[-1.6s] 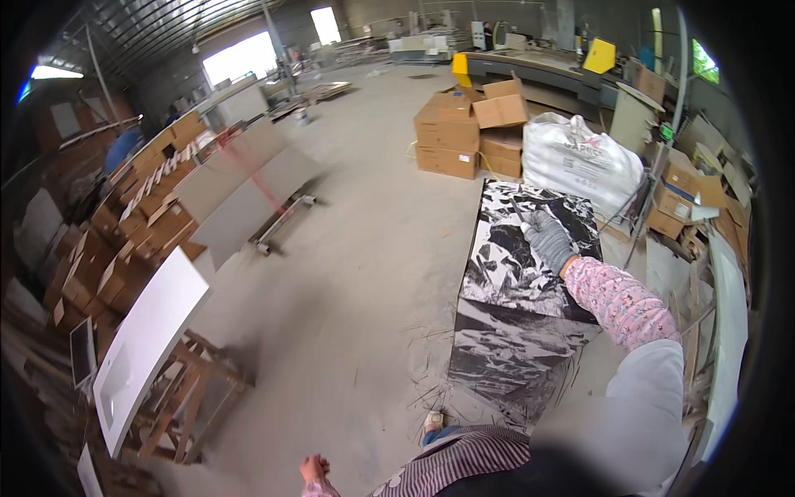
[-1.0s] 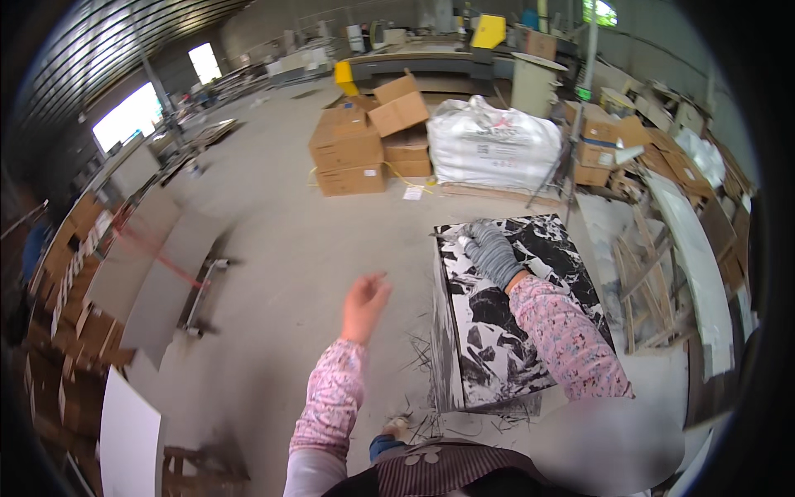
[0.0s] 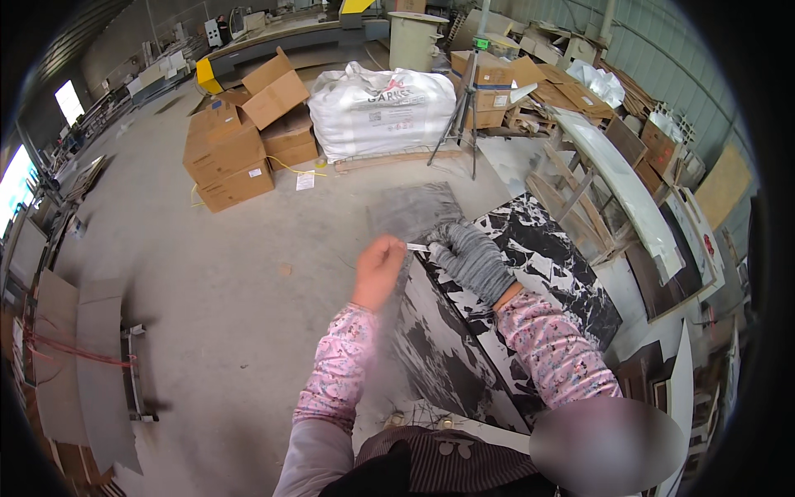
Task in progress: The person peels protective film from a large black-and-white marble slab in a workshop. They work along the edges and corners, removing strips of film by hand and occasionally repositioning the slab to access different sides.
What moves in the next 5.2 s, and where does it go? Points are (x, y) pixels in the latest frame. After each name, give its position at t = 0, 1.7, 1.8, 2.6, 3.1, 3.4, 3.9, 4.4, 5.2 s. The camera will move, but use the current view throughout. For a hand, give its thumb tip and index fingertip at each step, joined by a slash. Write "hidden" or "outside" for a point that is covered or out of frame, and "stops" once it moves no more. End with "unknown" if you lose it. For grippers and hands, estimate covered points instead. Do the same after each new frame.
thin metal scraper blade: (416, 247) (417, 247) (418, 247) (415, 248) (415, 247) (413, 246) (415, 249) (419, 259) (434, 283)
left hand: (401, 244)/(401, 254) (405, 240)/(404, 253) (405, 241)/(404, 254) (400, 244)/(398, 259) (401, 244)/(399, 257) (399, 244)/(398, 258) (402, 246)/(399, 264) (408, 259)/(404, 274) (426, 287)/(423, 304)
right hand: (435, 247)/(442, 244) (432, 246)/(439, 244) (431, 247)/(439, 245) (430, 243)/(437, 240) (429, 244)/(435, 242) (428, 244)/(436, 242) (428, 245)/(435, 241) (434, 252)/(437, 247) (446, 273)/(449, 263)

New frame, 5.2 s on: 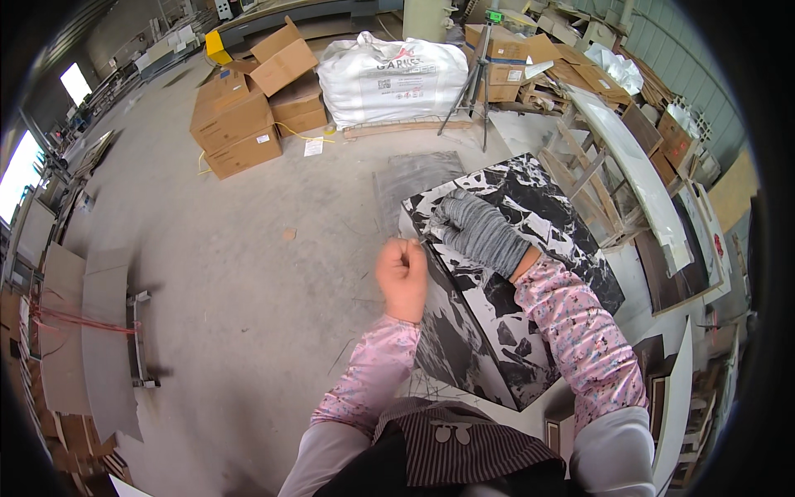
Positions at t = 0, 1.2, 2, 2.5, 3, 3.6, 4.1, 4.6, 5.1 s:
thin metal scraper blade: (425, 239) (454, 288) (474, 332) (490, 359) (497, 377) (503, 384) (501, 442) (338, 397) (324, 358)
left hand: (417, 242)/(412, 260) (444, 292)/(440, 313) (461, 336)/(460, 352) (479, 363)/(477, 382) (488, 382)/(489, 396) (493, 388)/(492, 404) (470, 446)/(473, 447) (319, 424)/(329, 423) (302, 376)/(312, 378)
right hand: (439, 229)/(442, 219) (471, 278)/(471, 269) (492, 324)/(491, 306) (502, 348)/(502, 334) (510, 363)/(508, 351) (516, 372)/(512, 357) (537, 436)/(530, 401) (423, 422)/(394, 391) (360, 381)/(359, 351)

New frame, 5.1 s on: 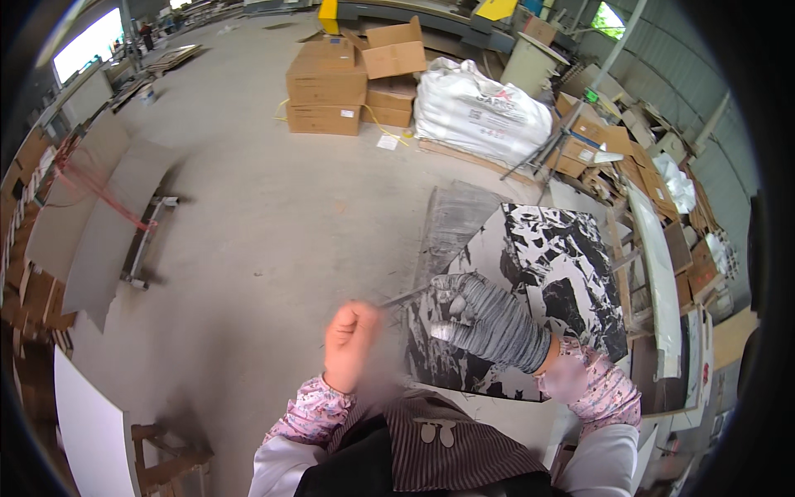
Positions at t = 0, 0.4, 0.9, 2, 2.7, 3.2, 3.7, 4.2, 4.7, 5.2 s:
thin metal scraper blade: (404, 297) (481, 253) (506, 217) (515, 256) (529, 312) (536, 362) (540, 388) (539, 399) (535, 403) (528, 403)
left hand: (368, 310)/(375, 316) (467, 257)/(464, 252) (500, 223)/(497, 223) (511, 263)/(506, 264) (522, 318)/(516, 318) (530, 366)/(523, 363) (531, 388)/(523, 390) (528, 399)/(521, 398) (529, 396)/(520, 398) (519, 393)/(519, 393)
right hand: (436, 324)/(442, 299) (505, 249)/(506, 246) (515, 207)/(516, 203) (528, 252)/(528, 245) (541, 310)/(543, 302) (550, 368)/(549, 357) (553, 393)/(553, 384) (550, 408)/(553, 398) (541, 413)/(544, 413) (530, 413)/(535, 416)

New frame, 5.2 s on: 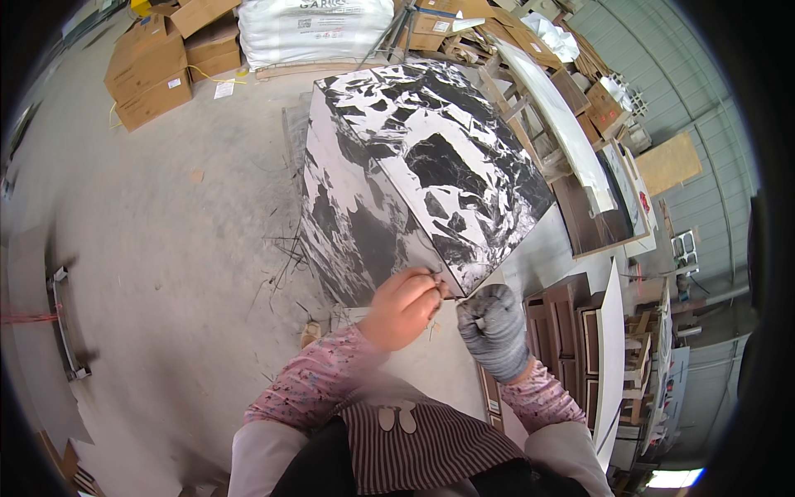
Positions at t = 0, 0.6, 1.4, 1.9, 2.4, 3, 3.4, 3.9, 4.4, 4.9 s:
thin metal scraper blade: (456, 299) (447, 299) (421, 302) (423, 312) (425, 323) (442, 302) (441, 284) (432, 284) stops
left hand: (440, 292)/(438, 293) (438, 289)/(429, 293) (412, 298)/(406, 299) (279, 346)/(277, 342) (393, 329)/(396, 311) (435, 304)/(437, 307) (438, 288)/(444, 288) (422, 290)/(429, 292) (421, 285)/(425, 290) (417, 286)/(420, 289)
right hand: (465, 309)/(472, 313) (455, 309)/(463, 306) (426, 316)/(428, 313) (429, 342)/(432, 338) (447, 335)/(449, 331) (446, 294)/(454, 285) (438, 281)/(446, 275) (433, 279)/(440, 272) stops

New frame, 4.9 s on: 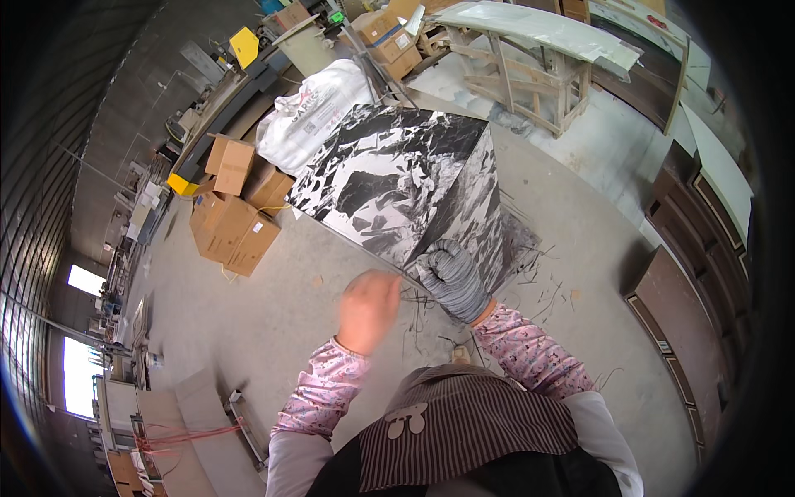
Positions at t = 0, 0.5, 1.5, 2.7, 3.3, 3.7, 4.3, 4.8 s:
thin metal scraper blade: (409, 271) (420, 291) (431, 357) (430, 285) (421, 264) (421, 260) (434, 276) (443, 283)
left hand: (392, 280)/(391, 281) (405, 296)/(403, 298) (419, 367)/(418, 367) (413, 290)/(414, 286) (406, 267)/(403, 260) (412, 260)/(410, 262) (428, 275)/(425, 279) (436, 282)/(434, 286)
right hand: (422, 268)/(422, 261) (430, 277)/(432, 271) (471, 311)/(475, 299) (445, 291)/(447, 283) (433, 271)/(440, 261) (429, 265)/(437, 257) (443, 279)/(446, 277) (451, 285)/(454, 285)

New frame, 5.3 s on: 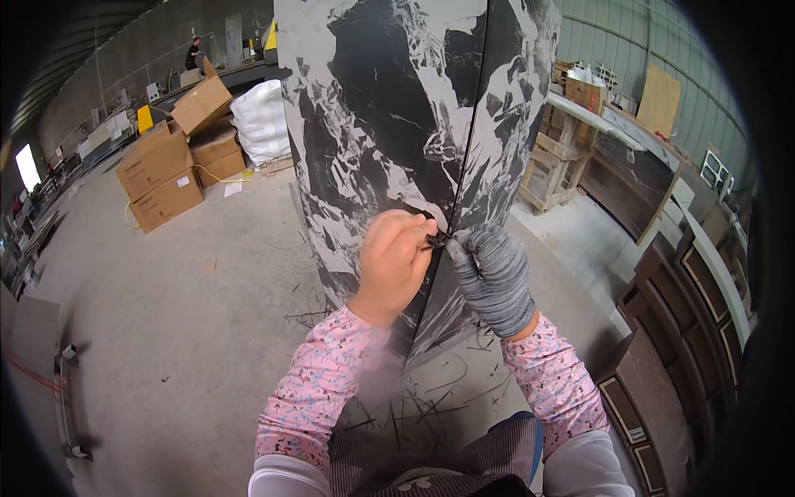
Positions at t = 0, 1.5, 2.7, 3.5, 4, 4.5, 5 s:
thin metal scraper blade: (443, 239) (427, 296) hidden (446, 78) (447, 103) (451, 32) (442, 99)
left hand: (422, 240)/(431, 226) (416, 296)/(419, 288) (395, 319)/(390, 287) (428, 74)/(419, 80) (425, 107)/(413, 111) (441, 31)/(424, 33) (424, 100)/(412, 104)
right hand: (452, 248)/(459, 241) (434, 308)/(439, 302) (458, 299)/(456, 295) (469, 86)/(475, 73) (472, 109)/(476, 96) (470, 40)/(474, 33) (465, 105)/(471, 90)

